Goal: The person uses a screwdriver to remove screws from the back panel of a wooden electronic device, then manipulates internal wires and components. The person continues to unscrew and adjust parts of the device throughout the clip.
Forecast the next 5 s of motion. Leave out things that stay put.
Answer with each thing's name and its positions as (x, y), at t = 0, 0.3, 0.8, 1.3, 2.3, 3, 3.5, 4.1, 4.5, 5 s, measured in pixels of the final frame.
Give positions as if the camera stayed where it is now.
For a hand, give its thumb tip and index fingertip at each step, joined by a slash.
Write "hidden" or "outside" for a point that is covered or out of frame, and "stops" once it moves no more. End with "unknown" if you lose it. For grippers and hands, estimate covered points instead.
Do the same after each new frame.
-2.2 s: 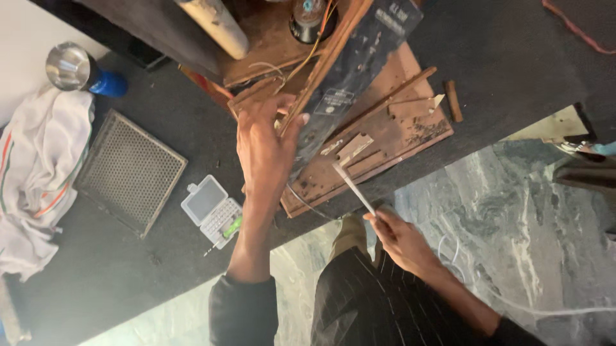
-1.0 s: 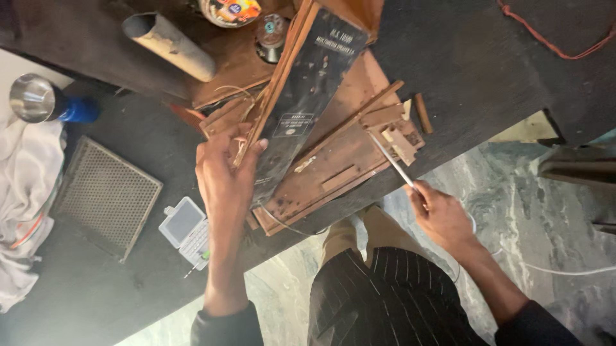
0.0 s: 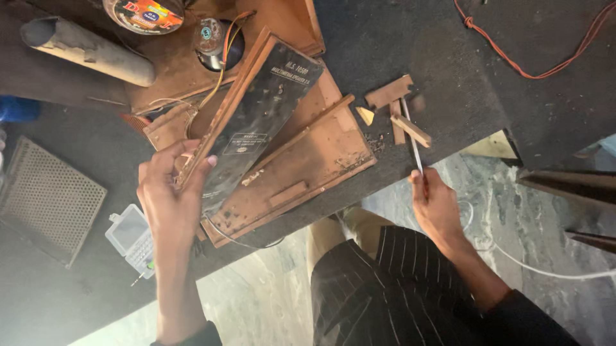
black speaker back panel: (252, 120) (251, 118) (252, 117) (248, 110) (248, 132) (274, 122) stops
long screwdriver: (417, 156) (383, 177) (398, 166) (404, 182) (379, 219) (384, 210) (375, 205) (418, 193) (413, 192) (402, 192)
splintered pale wooden scrap: (412, 132) (405, 113) stops
left hand: (212, 162)/(193, 146) (211, 159)/(192, 143) (210, 160)/(190, 145) (206, 159)/(183, 145) (207, 168)/(191, 148) (228, 159)/(215, 143) stops
right hand: (413, 178)/(409, 185) (394, 197)/(396, 203) (402, 191)/(403, 198) (406, 215)/(405, 223) (387, 246)/(392, 237) (410, 235)/(409, 217) (403, 230)/(405, 212) (427, 219)/(426, 197) (424, 219)/(423, 199) (404, 219)/(407, 209)

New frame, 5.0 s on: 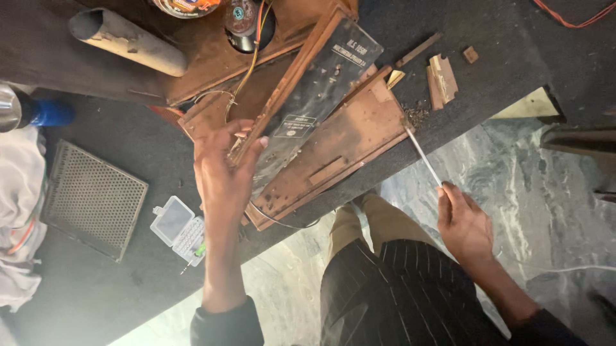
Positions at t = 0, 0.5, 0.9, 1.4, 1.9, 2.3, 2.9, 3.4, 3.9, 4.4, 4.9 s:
black speaker back panel: (308, 101) (309, 107) (306, 105) (302, 107) (284, 100) (282, 101) (227, 104) (225, 111) (254, 105) (273, 108) (219, 112)
long screwdriver: (431, 171) (406, 184) (393, 181) (396, 169) (420, 143) (411, 158) (354, 164) (367, 159) (404, 146) (343, 159) (334, 154)
whitish clump of debris: (286, 160) (286, 160) (286, 160) (286, 160) (286, 160) (286, 160) (308, 133) (341, 120) (403, 95) (418, 88) (418, 88)
left hand: (263, 142)/(250, 125) (264, 145)/(250, 127) (261, 146)/(246, 127) (257, 147)/(243, 129) (241, 146)/(224, 129) (240, 147)/(223, 131) (205, 168)/(185, 156) (205, 172)/(185, 162) (223, 166)/(201, 154) (235, 167)/(216, 153) (200, 173)/(178, 162)
right hand: (436, 197)/(438, 187) (423, 209)/(425, 198) (411, 203)/(411, 196) (406, 189)/(407, 185) (416, 175)/(416, 171) (410, 183)/(412, 180) (366, 186)/(370, 181) (378, 184)/(379, 184) (409, 167)/(407, 171) (359, 175)/(364, 171) (343, 171)/(352, 163)

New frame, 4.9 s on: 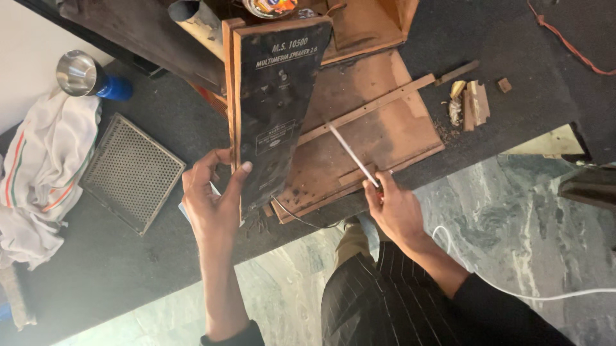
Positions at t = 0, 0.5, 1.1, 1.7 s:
black speaker back panel: (272, 113) (253, 113) (272, 104) (356, 131)
long screwdriver: (362, 166) (336, 120) (369, 135) (460, 111)
long wooden strip: (368, 108) (346, 97) (390, 117) (523, 49)
left hand: (247, 167)/(229, 155) (234, 168)/(218, 161) (247, 156)/(230, 146) (316, 159)/(304, 140)
right hand: (370, 183)/(378, 176) (344, 128)/(341, 107) (381, 143)/(387, 130) (462, 126)/(476, 127)

